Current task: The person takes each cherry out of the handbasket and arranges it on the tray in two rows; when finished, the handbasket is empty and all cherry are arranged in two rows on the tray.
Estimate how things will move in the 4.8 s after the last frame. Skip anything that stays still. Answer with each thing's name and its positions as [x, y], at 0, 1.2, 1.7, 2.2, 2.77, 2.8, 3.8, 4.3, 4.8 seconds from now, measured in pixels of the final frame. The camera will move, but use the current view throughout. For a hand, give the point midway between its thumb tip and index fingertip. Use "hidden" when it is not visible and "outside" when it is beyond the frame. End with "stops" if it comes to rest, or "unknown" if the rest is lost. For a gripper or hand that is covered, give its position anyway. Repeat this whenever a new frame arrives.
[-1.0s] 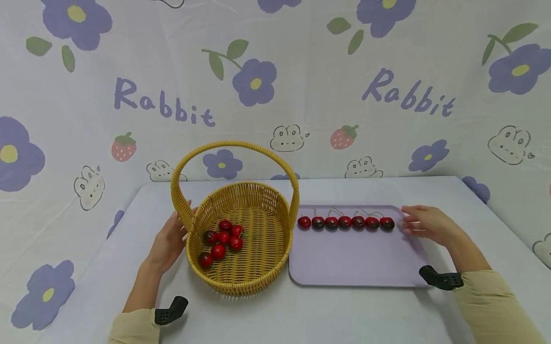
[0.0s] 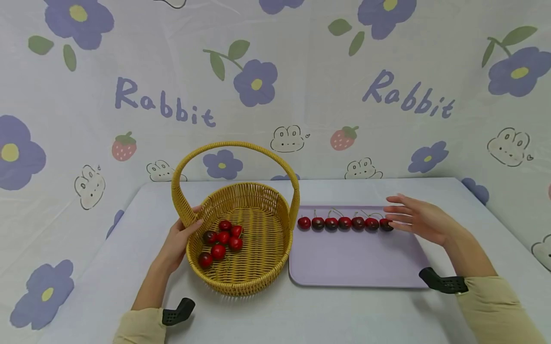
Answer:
red cherry: [236, 244] [236, 244] [236, 244] [236, 244] [236, 244] [236, 244] [234, 248] [234, 251] [230, 234]
right hand: [385, 196] [306, 211] [280, 219] [261, 217] [250, 221] [250, 221] [237, 243] [239, 244] [236, 228]

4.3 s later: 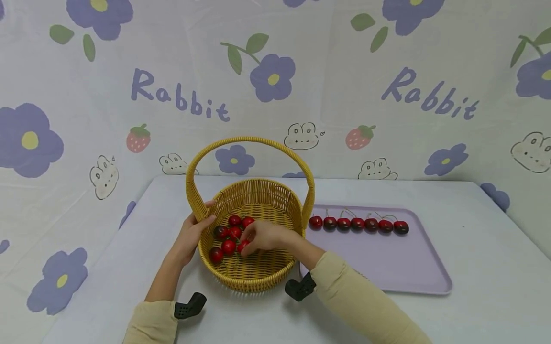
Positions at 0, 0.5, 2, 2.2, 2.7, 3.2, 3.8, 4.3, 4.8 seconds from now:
red cherry: [244, 247] [242, 230] [294, 243] [305, 243] [329, 251] [322, 249] [319, 247] stops
right hand: [250, 241] [248, 225] [293, 237] [306, 236] [328, 242] [323, 240] [319, 238] [318, 237] [320, 233]

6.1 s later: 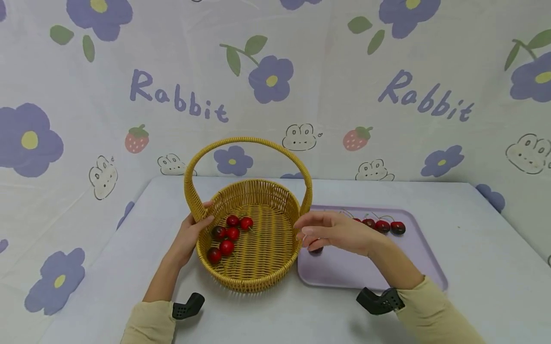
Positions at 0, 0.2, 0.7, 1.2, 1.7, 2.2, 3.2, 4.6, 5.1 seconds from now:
red cherry: [214, 255] [214, 255] [214, 255] [214, 255] [214, 255] [214, 255] [214, 257] [243, 221] [244, 219]
right hand: [302, 226] [282, 225] [255, 221] [241, 228] [231, 227] [227, 234] [223, 249] [249, 214] [249, 214]

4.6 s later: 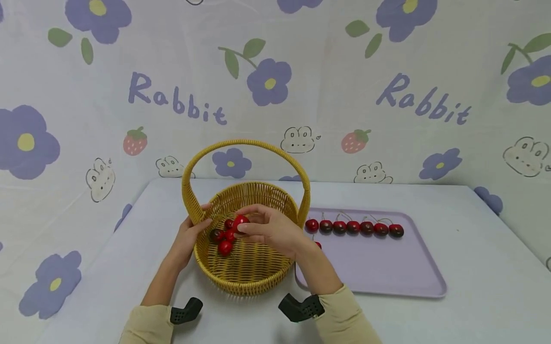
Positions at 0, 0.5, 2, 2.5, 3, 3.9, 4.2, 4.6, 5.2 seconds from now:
red cherry: [241, 224] [241, 221] [317, 237] [331, 246] stops
right hand: [247, 217] [247, 217] [315, 230] [328, 237] [327, 241] [328, 241] [328, 241] [328, 240] [331, 237]

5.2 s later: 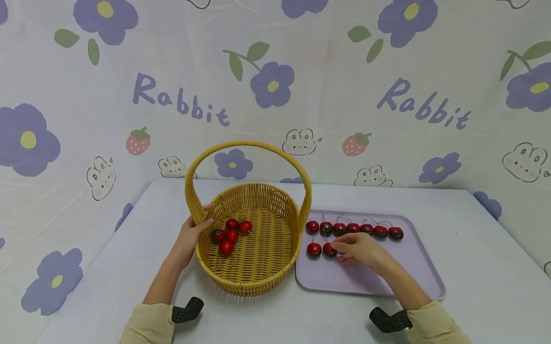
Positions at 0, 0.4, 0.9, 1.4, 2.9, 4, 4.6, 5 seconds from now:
red cherry: [245, 226] [245, 226] [245, 226] [245, 226] [245, 226] [238, 232] [230, 243] [225, 251]
right hand: [332, 238] [337, 233] [330, 222] [299, 222] [264, 204] [246, 219] [239, 227] [233, 236]

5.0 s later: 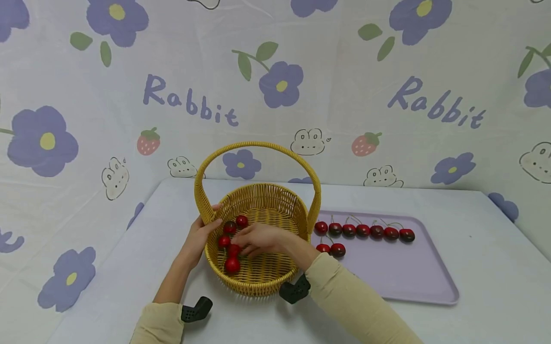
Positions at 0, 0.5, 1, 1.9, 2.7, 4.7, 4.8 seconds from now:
red cherry: [233, 251] [223, 261] [223, 260] [236, 233] [276, 245] [355, 255] [354, 255]
right hand: [241, 236] [235, 246] [232, 253] [244, 229] [278, 236] [351, 246] [351, 245]

